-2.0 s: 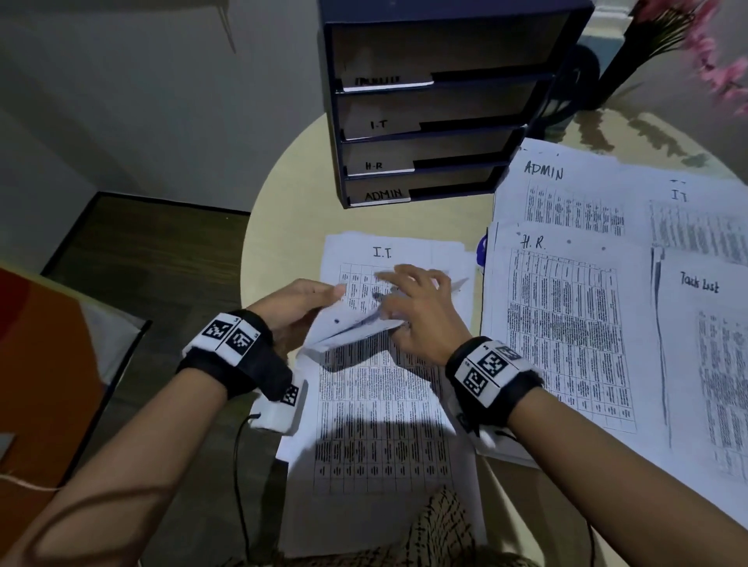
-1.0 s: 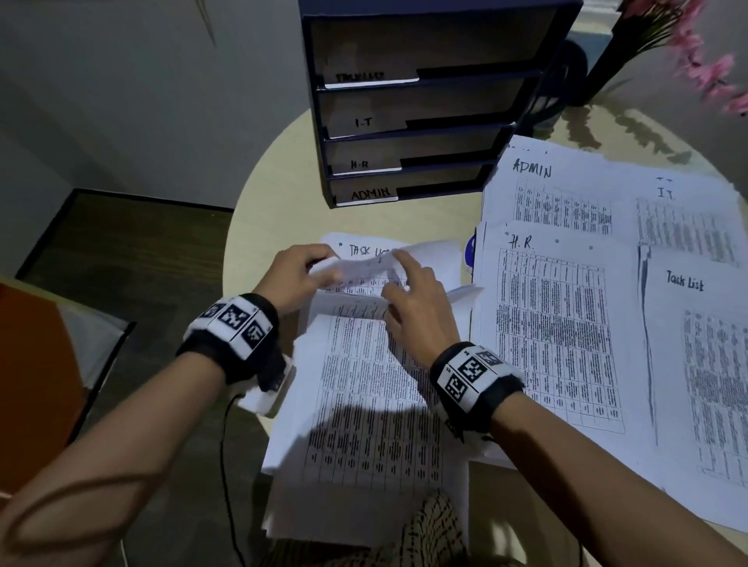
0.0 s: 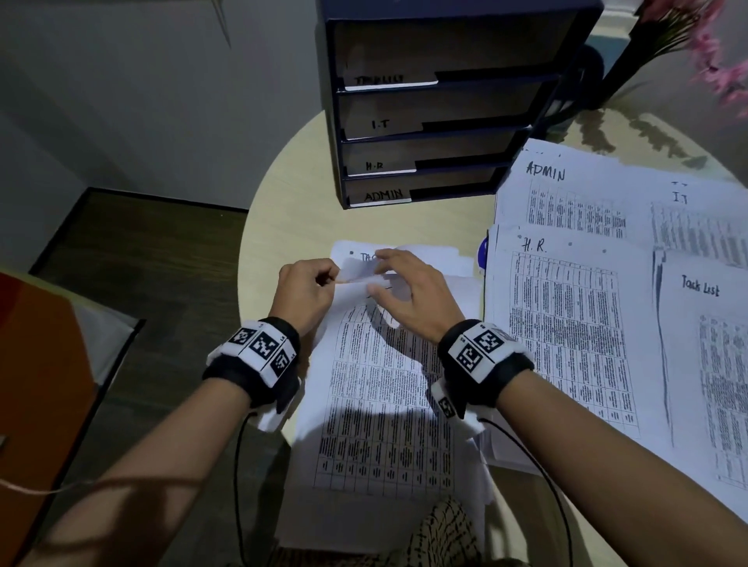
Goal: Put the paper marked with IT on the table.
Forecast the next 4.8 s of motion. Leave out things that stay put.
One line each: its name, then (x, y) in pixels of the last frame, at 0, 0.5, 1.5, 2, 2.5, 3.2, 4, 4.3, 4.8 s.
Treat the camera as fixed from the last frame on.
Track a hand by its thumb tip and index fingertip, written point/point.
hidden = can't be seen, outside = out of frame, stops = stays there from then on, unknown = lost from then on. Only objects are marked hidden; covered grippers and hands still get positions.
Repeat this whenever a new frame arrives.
papers marked I.T.: (386, 395) (382, 391) (383, 390) (379, 402) (394, 391) (392, 408) hidden hidden outside
left hand: (330, 285)/(335, 290) (333, 299)/(356, 271) (366, 283)/(365, 271) (357, 285)/(361, 284) (361, 269)/(371, 293) (386, 309)/(382, 294) (297, 56)/(262, 5) (422, 173)/(385, 121) (709, 70)/(669, 52)
right hand: (372, 286)/(375, 274) (385, 272)/(383, 275) (391, 279)/(380, 261) (427, 302)/(415, 271) (412, 291)/(395, 251) (414, 297)/(402, 279) (573, 129)/(604, 100) (555, 215)/(586, 167) outside

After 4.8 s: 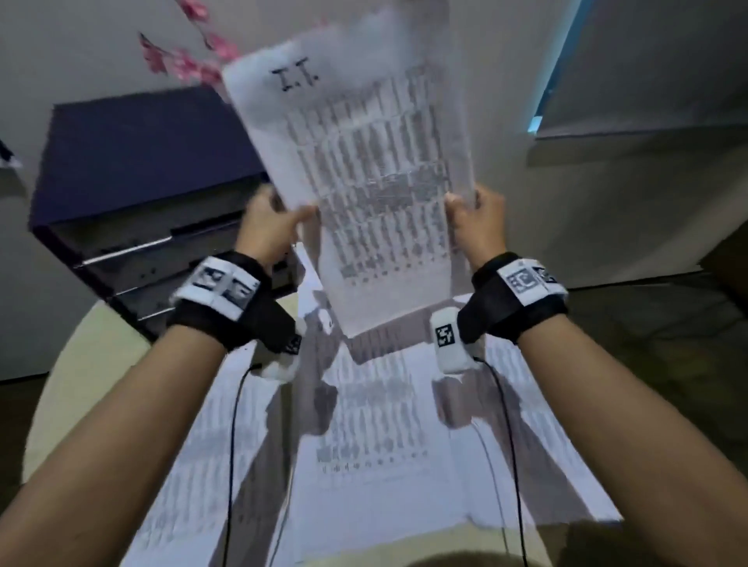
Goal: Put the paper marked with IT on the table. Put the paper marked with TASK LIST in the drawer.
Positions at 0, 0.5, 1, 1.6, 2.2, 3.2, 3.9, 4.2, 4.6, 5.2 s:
papers marked I.T.: (368, 181) (467, 154) (473, 206) (450, 275) (493, 294) stops
papers marked TASK LIST: (210, 468) (210, 468) (210, 468) (210, 468) (210, 468) (425, 304) (502, 396) (504, 375) (476, 283) (361, 326)
left hand: (316, 202)/(304, 192) (475, 330)/(450, 274) (461, 313)/(468, 314) (451, 313)/(446, 296) (171, 439)/(89, 474) (357, 317)/(353, 316) (447, 411)/(456, 374) (486, 423)/(453, 378) (426, 294)/(408, 283) (305, 287)/(277, 270)
right hand: (445, 196)/(440, 194) (530, 172)/(526, 171) (523, 221)/(526, 206) (524, 258)/(527, 256) (270, 431)/(269, 419) (479, 295)/(472, 298) (552, 389)/(556, 381) (527, 379)/(515, 356) (547, 285)/(541, 265) (438, 264)/(449, 246)

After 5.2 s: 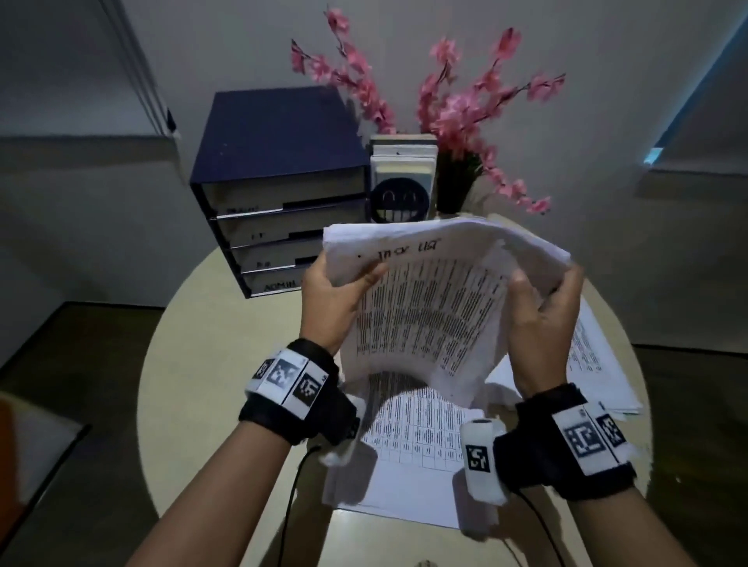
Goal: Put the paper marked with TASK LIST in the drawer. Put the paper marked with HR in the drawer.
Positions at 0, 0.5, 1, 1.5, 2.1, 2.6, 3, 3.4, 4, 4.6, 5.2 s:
papers marked TASK LIST: (432, 306) (402, 290) (300, 291) (283, 228) hidden hidden hidden hidden hidden hidden hidden
papers marked H.R.: (411, 438) (411, 438) (411, 438) (411, 438) (411, 438) (408, 393) (396, 397) (360, 225) (318, 328) (297, 307) (285, 258)
left hand: (392, 263)/(369, 246) (324, 276)/(329, 278) (236, 293)/(255, 288) (231, 266)/(248, 259) (226, 292)/(217, 277) (350, 385)/(343, 381) (351, 402)/(338, 392) (300, 258)/(293, 254) (257, 272)/(253, 266) (258, 346)/(271, 333) (254, 278)/(256, 275)
right hand: (516, 268)/(530, 252) (459, 294)/(462, 283) (362, 241)/(357, 243) (345, 235)/(336, 237) (314, 192)/(308, 188) (490, 369)/(487, 376) (454, 406)/(446, 392) (434, 269)/(442, 264) (384, 280)/(380, 278) (341, 249)/(348, 255) (335, 260)/(335, 261)

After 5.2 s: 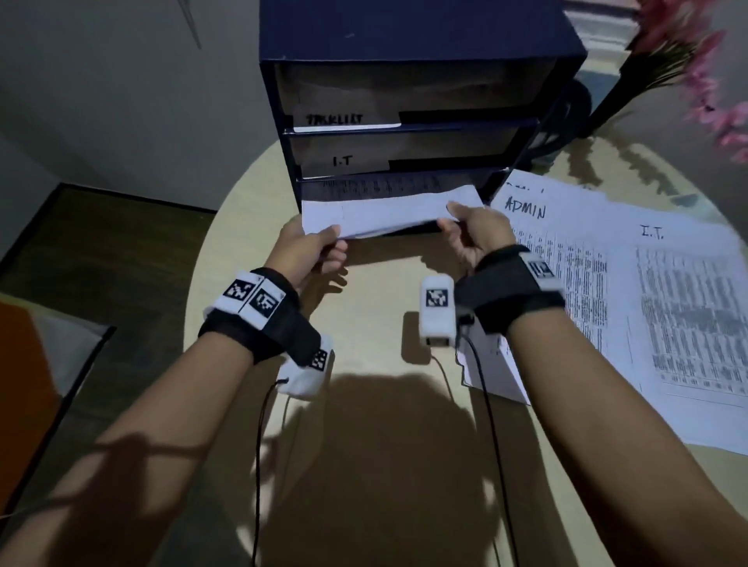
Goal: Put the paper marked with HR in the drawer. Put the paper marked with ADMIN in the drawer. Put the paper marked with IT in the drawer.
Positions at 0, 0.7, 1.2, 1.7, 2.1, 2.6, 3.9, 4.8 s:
papers marked ADMIN: (561, 281) (561, 281) (573, 281) (577, 293) (604, 274) outside (399, 294) hidden
left hand: (335, 227)/(336, 220) (454, 301)/(455, 313) (517, 325)/(522, 304) (497, 290)/(496, 296) (507, 301)/(505, 298) (543, 247)/(500, 198) (360, 365)/(369, 367) (375, 310)/(388, 318)
right hand: (447, 209)/(449, 212) (593, 302)/(583, 291) (570, 349)/(594, 324) (564, 347)/(588, 316) (594, 318)/(614, 297) outside (451, 243)/(452, 248) (479, 237)/(472, 222)

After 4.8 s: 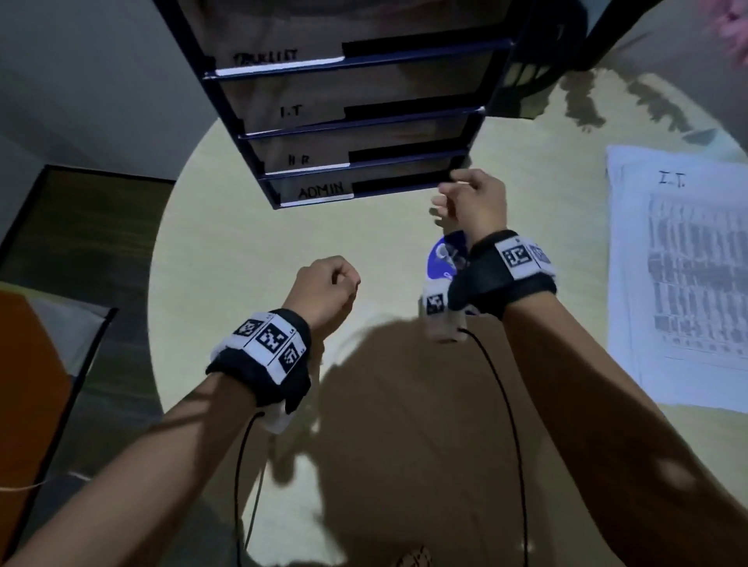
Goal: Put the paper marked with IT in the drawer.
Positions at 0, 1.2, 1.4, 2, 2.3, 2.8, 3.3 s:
papers marked I.T.: (692, 275) (494, 278) (500, 227) (485, 194) (435, 223) (391, 187) (381, 135)
left hand: (346, 278)/(359, 286) (451, 319)/(470, 303) (449, 290)/(458, 254) (426, 204)/(402, 170) (341, 169)/(351, 152) (319, 293)/(341, 296) (289, 153)/(307, 145)
right hand: (458, 192)/(449, 175) (599, 294)/(585, 288) (602, 278)/(595, 270) (647, 267)/(702, 245) (589, 212)/(584, 206) (479, 116)/(478, 127) (443, 138)/(443, 143)

